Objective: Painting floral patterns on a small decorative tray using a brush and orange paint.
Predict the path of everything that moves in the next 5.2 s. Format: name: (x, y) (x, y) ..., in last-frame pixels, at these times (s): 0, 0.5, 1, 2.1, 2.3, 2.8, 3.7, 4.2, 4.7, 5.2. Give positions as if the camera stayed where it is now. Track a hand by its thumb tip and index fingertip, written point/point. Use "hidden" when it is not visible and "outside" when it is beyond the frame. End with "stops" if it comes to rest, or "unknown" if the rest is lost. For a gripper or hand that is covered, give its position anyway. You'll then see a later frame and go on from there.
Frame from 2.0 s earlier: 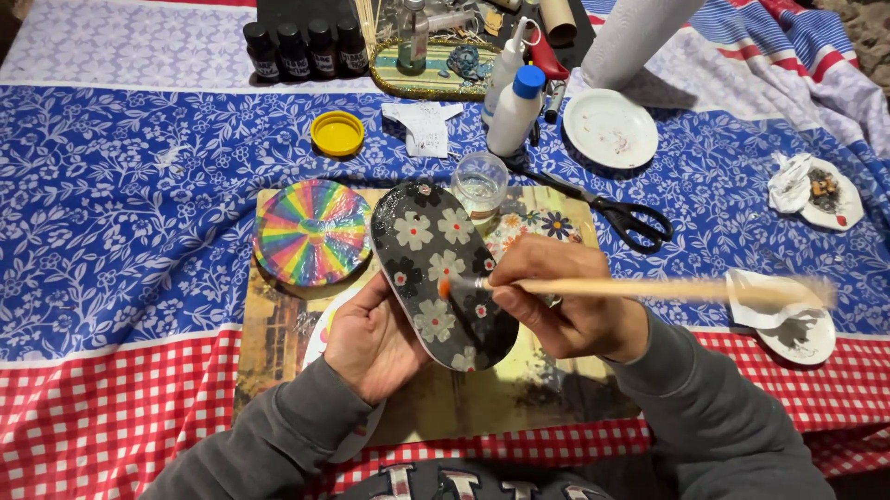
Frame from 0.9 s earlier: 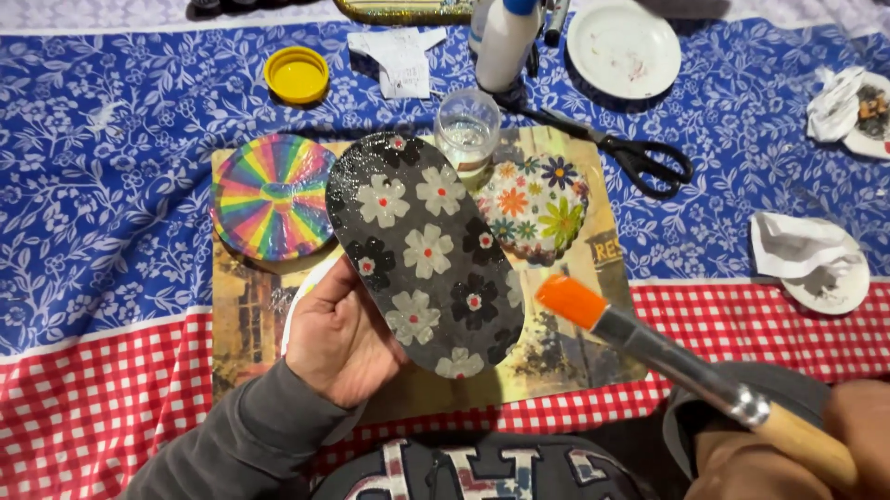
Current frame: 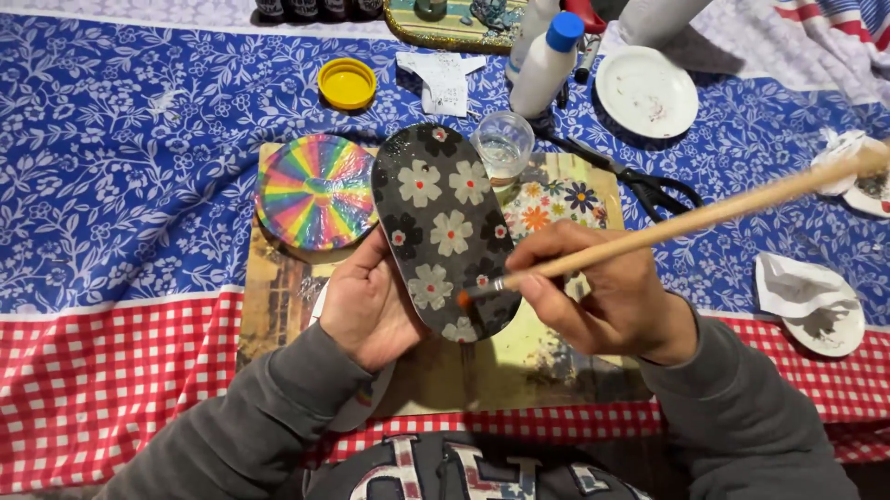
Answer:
black oval tray with flower pattern: (446, 233) (446, 231) (445, 234) (443, 234) (444, 237) (461, 250) (478, 267) (485, 276) (491, 278) (497, 288)
wooden paintbrush with orange bristles: (647, 236) (659, 262) (621, 308) (605, 363) (629, 360) (638, 279) (648, 275) (658, 240) (668, 227) (618, 116)
left hand: (390, 222)/(456, 216) (392, 223)/(455, 214) (399, 230)/(457, 222) (422, 257)/(447, 226) (423, 257)/(449, 230) (434, 264)/(472, 246) (446, 275)/(493, 266) (455, 284)/(500, 268) (459, 288)/(494, 262) (464, 292)/(505, 275)
right hand: (525, 282)/(522, 271) (522, 266)/(519, 262) (502, 277)/(497, 266) (501, 310)/(489, 297) (509, 301)/(496, 299) (512, 274)/(513, 272) (505, 256)/(513, 245) (538, 231)/(541, 223) (546, 228)/(543, 216) (525, 184)/(518, 197)

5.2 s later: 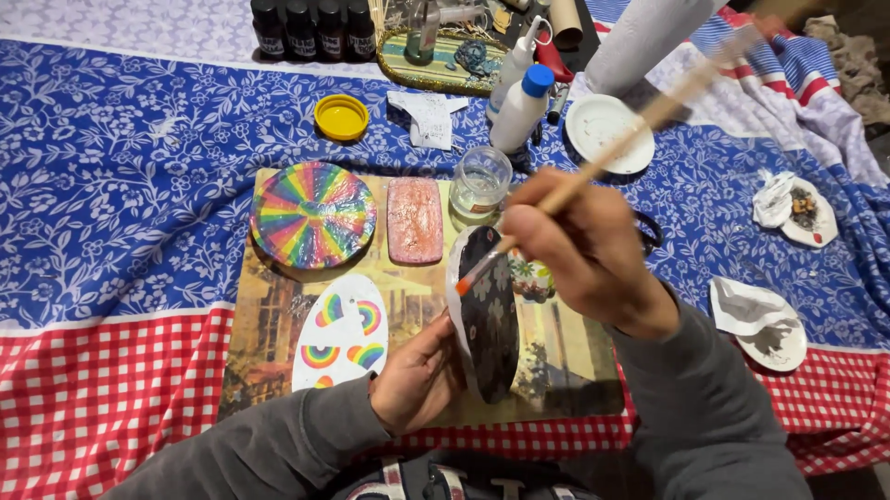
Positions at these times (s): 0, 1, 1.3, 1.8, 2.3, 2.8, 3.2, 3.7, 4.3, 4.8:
black oval tray with flower pattern: (484, 314) (486, 318) (490, 315) (496, 322) (486, 299) (476, 299) (472, 293) (468, 292) (466, 293) (460, 285)
wooden paintbrush with orange bristles: (601, 162) (488, 112) (501, 110) (532, 94) (674, 138) (646, 335) (617, 298) (613, 120) (603, 145) (587, 154)
left hand: (452, 317)/(491, 302) (453, 320)/(493, 302) (460, 329)/(494, 305) (454, 313)/(503, 303) (418, 275)/(487, 277) (417, 272)/(477, 273) (415, 267)/(478, 267) (411, 266)/(478, 262) (391, 264)/(481, 279) (380, 259)/(474, 274)
right hand: (519, 218)/(511, 229) (457, 150)/(472, 169) (468, 131)/(476, 156) (502, 105)/(503, 134) (629, 150)/(612, 182) (524, 301)/(514, 288) (514, 288)/(501, 287) (547, 126)/(548, 138) (558, 140)/(549, 153) (563, 141)/(558, 159)

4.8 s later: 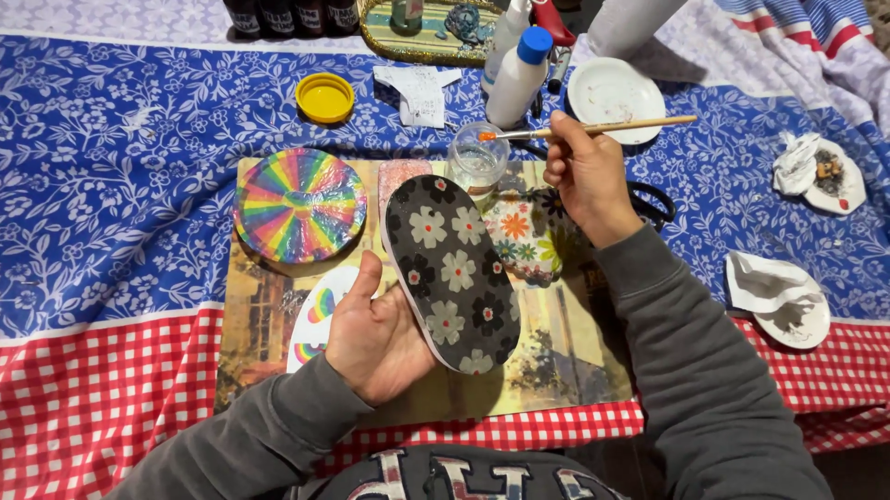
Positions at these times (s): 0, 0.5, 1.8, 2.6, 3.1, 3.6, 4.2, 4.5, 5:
black oval tray with flower pattern: (452, 274) (452, 275) (455, 271) (430, 258) (428, 252) (430, 255) (418, 251) (417, 251) (413, 243)
wooden paintbrush with orange bristles: (585, 129) (574, 141) (621, 301) (626, 390) (555, 386) (575, 403) (587, 416) (572, 409) (571, 419)
left hand: (368, 249)/(466, 262) (365, 246)/(458, 268) (354, 232)/(475, 254) (331, 245)/(452, 238) (331, 247)/(451, 238) (335, 249)/(448, 238) (300, 237)/(439, 221) (292, 230)/(437, 215) (281, 229)/(428, 213)
right hand: (560, 117)/(556, 136) (561, 130)/(556, 139) (498, 277)/(492, 276) (476, 333)/(475, 325) (462, 328)/(458, 314) (468, 340)/(469, 336) (490, 357)/(494, 357) (482, 356)/(479, 345) (499, 363)/(494, 354)

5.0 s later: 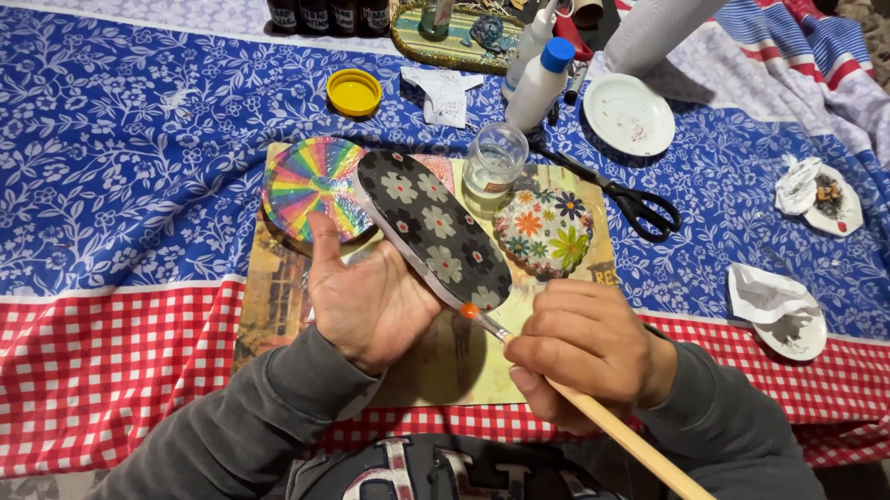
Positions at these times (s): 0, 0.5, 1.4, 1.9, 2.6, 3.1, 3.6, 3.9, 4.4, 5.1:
black oval tray with flower pattern: (434, 231) (435, 227) (431, 221) (431, 219) (440, 224) (434, 217) (436, 220) (440, 224) (456, 235) (485, 274)
wooden paintbrush with orange bristles: (591, 408) (672, 351) (669, 395) (686, 352) (664, 305) (682, 255) (684, 257) (661, 302) (660, 285) (642, 288)
left hand: (304, 209)/(451, 201) (292, 207)/(440, 188) (285, 201)/(425, 176) (284, 200)/(426, 177) (289, 203)/(444, 178) (289, 205)/(438, 176) (288, 211)/(434, 171) (297, 210)/(438, 182) (320, 212)/(469, 209) (357, 220)/(504, 255)
right hand: (519, 351)/(516, 342) (579, 327)/(575, 316) (567, 335)/(572, 330) (597, 310)/(599, 310) (582, 291)/(568, 297) (582, 262)/(578, 283) (557, 259)/(562, 277) (547, 298)/(543, 304) (542, 301)/(535, 309) (525, 262)/(522, 258)

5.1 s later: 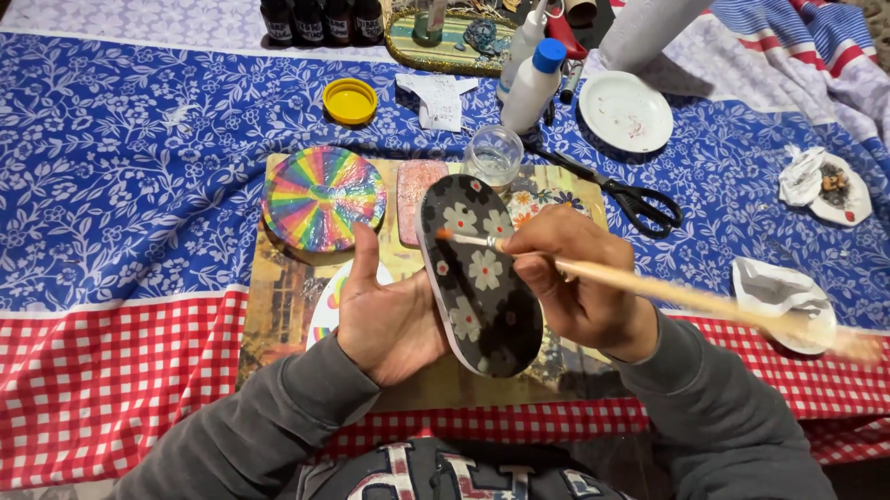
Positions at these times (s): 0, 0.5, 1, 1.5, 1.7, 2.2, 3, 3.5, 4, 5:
black oval tray with flower pattern: (480, 275) (477, 279) (457, 263) (472, 277) (475, 279) (476, 279) (480, 280) (485, 283) (487, 289) (426, 224)
wooden paintbrush with orange bristles: (633, 283) (637, 280) (648, 275) (435, 120) (386, 130) (408, 84) (427, 69) (427, 71) (478, 55) (546, 108)
left hand: (351, 225)/(499, 255) (366, 238)/(506, 264) (350, 233)/(488, 240) (371, 245)/(488, 258) (371, 245)/(495, 254) (369, 248)/(497, 254) (372, 255)/(498, 258) (376, 255)/(501, 261) (372, 257)/(507, 264) (269, 195)/(412, 172)
right hand: (516, 261)/(513, 258) (511, 271)/(510, 269) (510, 298)/(521, 307) (388, 193)/(432, 198) (374, 181)/(404, 181) (376, 135)/(404, 143) (405, 85)/(431, 119) (409, 93)/(434, 125) (459, 77)/(473, 106) (507, 124)/(518, 133)

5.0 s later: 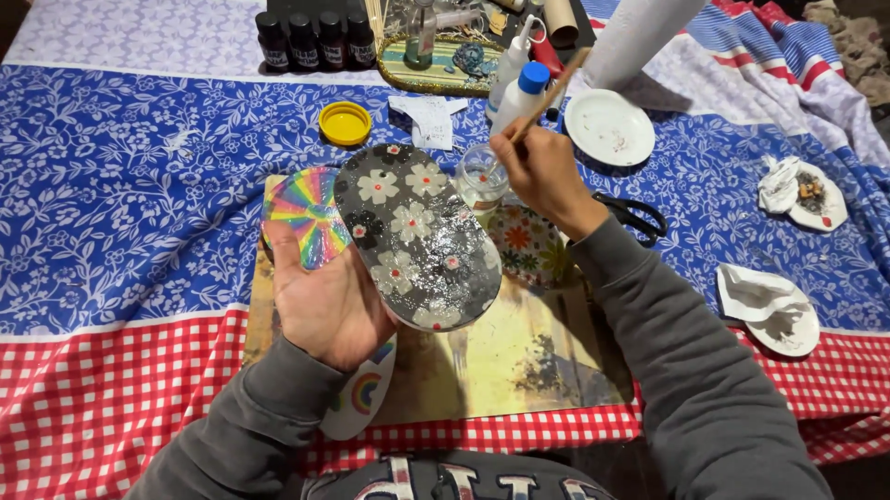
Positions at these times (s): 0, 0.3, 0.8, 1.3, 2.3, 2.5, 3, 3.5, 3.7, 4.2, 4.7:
wooden paintbrush with orange bristles: (531, 121) (567, 108) (595, 146) (579, 162) (578, 166) (640, 183) (661, 263) (659, 263) (647, 259) (648, 266) (666, 262)
left hand: (262, 215)/(402, 187) (261, 215)/(410, 193) (265, 217)/(412, 201) (261, 218)/(410, 202) (261, 217)/(413, 200) (267, 218)/(411, 200) (282, 221)/(425, 202) (278, 223)/(420, 198) (275, 221)/(415, 192) (276, 230)/(412, 195) (275, 229)/(411, 194)
right hand: (494, 137)/(505, 145) (512, 130)/(514, 140) (547, 155)/(542, 158) (558, 149)/(551, 162) (557, 156)/(551, 157) (608, 178)/(602, 180) (602, 260)/(593, 273) (584, 260)/(574, 275) (569, 256)/(565, 273) (554, 268)/(551, 281) (558, 267)/(552, 279)

